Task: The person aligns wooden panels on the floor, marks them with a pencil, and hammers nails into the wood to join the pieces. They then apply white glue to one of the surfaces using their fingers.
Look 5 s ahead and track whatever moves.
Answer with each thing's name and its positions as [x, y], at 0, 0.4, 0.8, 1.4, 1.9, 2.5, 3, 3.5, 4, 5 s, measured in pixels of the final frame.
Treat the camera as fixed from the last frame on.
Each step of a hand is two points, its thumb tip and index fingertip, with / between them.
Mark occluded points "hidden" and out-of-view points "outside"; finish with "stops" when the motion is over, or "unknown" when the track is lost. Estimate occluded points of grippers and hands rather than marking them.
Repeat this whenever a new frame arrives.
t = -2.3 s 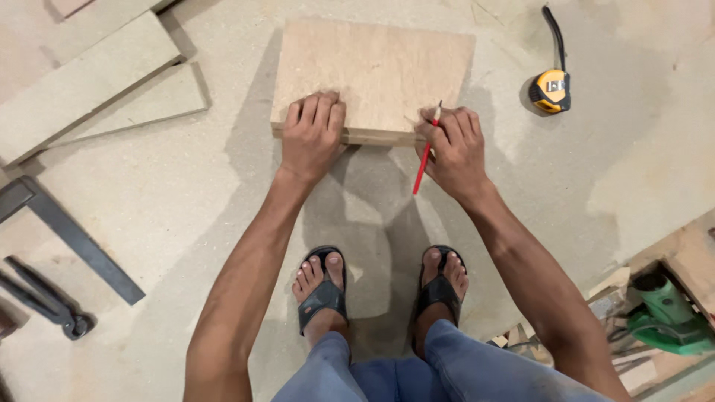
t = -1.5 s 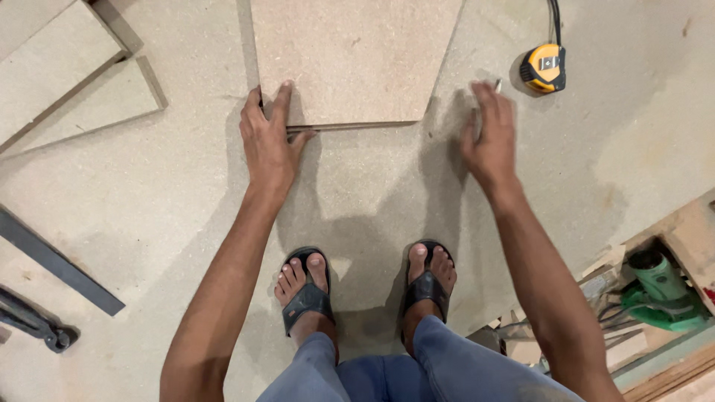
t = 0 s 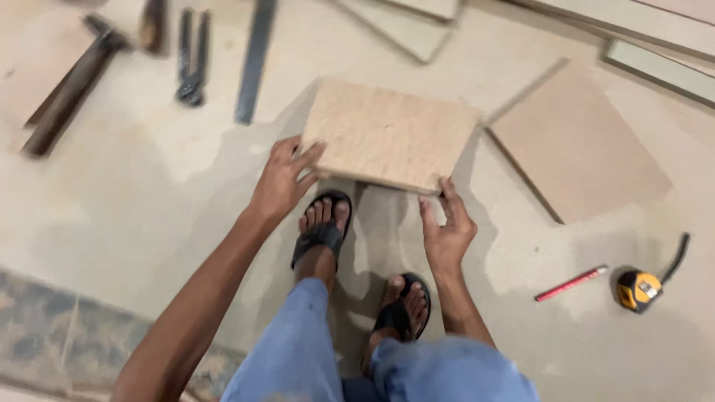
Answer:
trapezoid wooden panel: [389, 134] [359, 90] stops
white plastic nail container: hidden hidden outside outside [71, 59] [137, 120] [102, 145] stops
handful of small nails: hidden hidden hidden hidden hidden [195, 98] [339, 75] [343, 86] [308, 94] [308, 94]
left hand: [323, 176]/[324, 143] [255, 143]/[251, 122] [8, 12]/[58, 25] [5, 5]/outside [33, 62]/[59, 76] [86, 125]/[107, 134] [189, 99]/[171, 71] [260, 108]/[254, 82] [269, 106]/[270, 80] [261, 89]/[258, 79]
right hand: [424, 196]/[443, 177] [377, 157]/[388, 129] [142, 40]/[128, 17] outside [106, 67]/[93, 48] [113, 92]/[111, 80] [297, 72]/[291, 64] [334, 55]/[323, 48] [355, 95]/[360, 65] [348, 83]/[354, 56]

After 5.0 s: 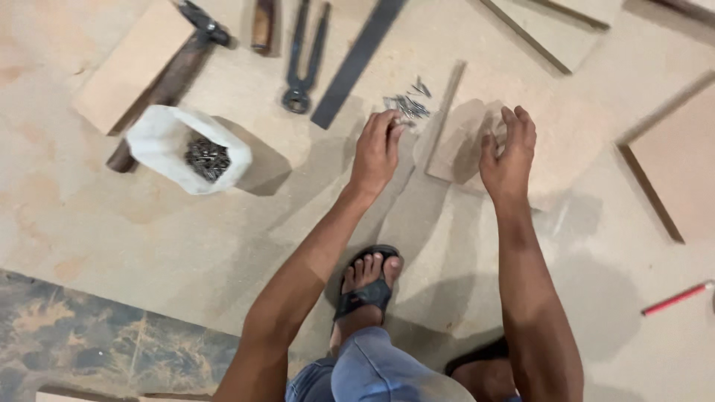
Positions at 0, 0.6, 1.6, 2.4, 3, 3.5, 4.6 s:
ball-peen hammer: [168, 89] [153, 112] [137, 37] [510, 257] [479, 258] [466, 253] [481, 237]
left hand: [396, 126]/[395, 114] [283, 139]/[272, 127] [261, 146]/[264, 137] [491, 201]/[497, 195] [481, 200]/[488, 191] [480, 201]/[487, 193] [474, 187]/[506, 177]
right hand: [485, 132]/[501, 106] [145, 71]/[157, 16] [123, 80]/[126, 56] [519, 286]/[519, 284] [504, 291]/[517, 285] [492, 288]/[505, 284] [494, 272]/[506, 274]

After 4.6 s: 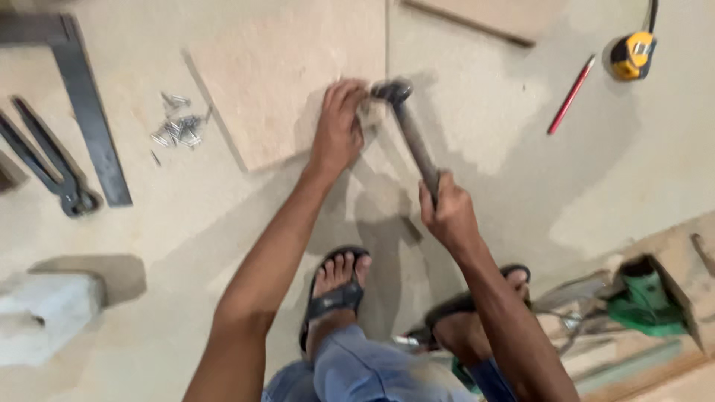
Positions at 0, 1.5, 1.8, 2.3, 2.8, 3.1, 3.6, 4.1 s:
ball-peen hammer: [417, 151] [476, 93] [484, 90] [469, 86] [459, 56] [451, 61] [453, 55] [444, 62]
small steel nail: hidden [397, 15] outside outside outside outside outside [398, 8]
left hand: [351, 120]/[366, 91] [387, 28]/[391, 18] [404, 3]/outside [403, 5]/outside [399, 12]/outside [401, 11]/outside [371, 13]/outside [372, 12]/outside
right hand: [423, 184]/[435, 178] [457, 116]/[455, 128] [463, 114]/[460, 126] [454, 112]/[457, 122] [456, 99]/[465, 101] [452, 99]/[462, 102] [454, 93]/[466, 93] [446, 101]/[456, 102]

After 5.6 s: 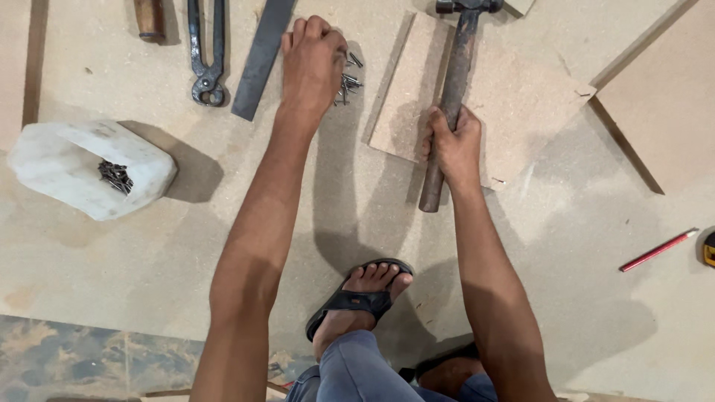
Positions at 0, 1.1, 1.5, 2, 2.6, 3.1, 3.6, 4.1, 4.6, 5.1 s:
ball-peen hammer: [451, 100] [462, 100] [468, 96] [496, 86] [487, 77] [535, 86] [511, 77] [489, 88] stops
small steel nail: hidden [432, 11] [451, 9] [450, 10] [443, 14] [425, 18] stops
left hand: [341, 55]/[344, 47] [414, 26]/[416, 14] [434, 17]/[432, 11] [432, 22]/[430, 10] [427, 29]/[425, 19] [443, 98]/[388, 43] [443, 97]/[380, 46] [383, 95]/[369, 66] [351, 53]/[358, 51] [318, 30]/[321, 18]
right hand: [433, 109]/[436, 119] [445, 104]/[445, 115] [449, 101]/[450, 111] [481, 115]/[491, 112] [478, 120]/[488, 114] [493, 124]/[509, 112] [479, 120]/[491, 113] [469, 105]/[469, 112] [471, 96]/[470, 107] [472, 95]/[470, 107]

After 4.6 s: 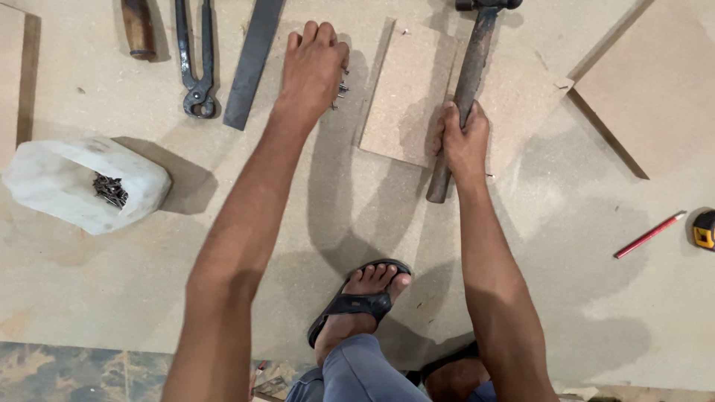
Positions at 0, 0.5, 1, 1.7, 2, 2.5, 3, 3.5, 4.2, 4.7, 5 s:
left hand: [333, 65]/[340, 63] [301, 43]/[304, 32] [295, 62]/[297, 52] [294, 105]/[305, 87] [301, 114]/[318, 94] [287, 110]/[291, 90] [318, 110]/[329, 99] [302, 108]/[315, 96] [312, 93]/[304, 87] [311, 89]/[302, 81] [329, 120]/[327, 115]

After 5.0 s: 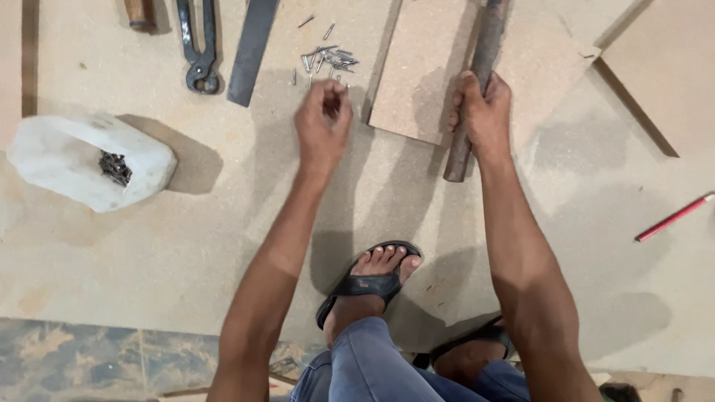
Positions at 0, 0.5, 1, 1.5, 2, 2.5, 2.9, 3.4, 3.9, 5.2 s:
ball-peen hammer: [479, 73] [503, 143] [481, 152] [454, 156] [452, 154] [443, 161] [517, 223] [475, 124] [494, 75] [479, 75]
small steel nail: [338, 88] [412, 120] [428, 82] [427, 79] [421, 79] [411, 85] [402, 89] stops
left hand: [344, 97]/[343, 91] [391, 117]/[391, 109] [391, 96]/[391, 87] [397, 99]/[395, 89] [398, 101]/[394, 91] [415, 119]/[378, 75] [417, 115]/[378, 73] [402, 103]/[391, 79] [385, 99]/[369, 76] [336, 91]/[342, 73]
right hand: [466, 74]/[464, 87] [483, 160]/[481, 162] [472, 174]/[477, 174] [455, 181]/[470, 169] [453, 179]/[469, 168] [447, 187]/[460, 176] [455, 200]/[465, 209] [454, 154]/[461, 152] [477, 83]/[477, 96] [463, 82]/[462, 94]

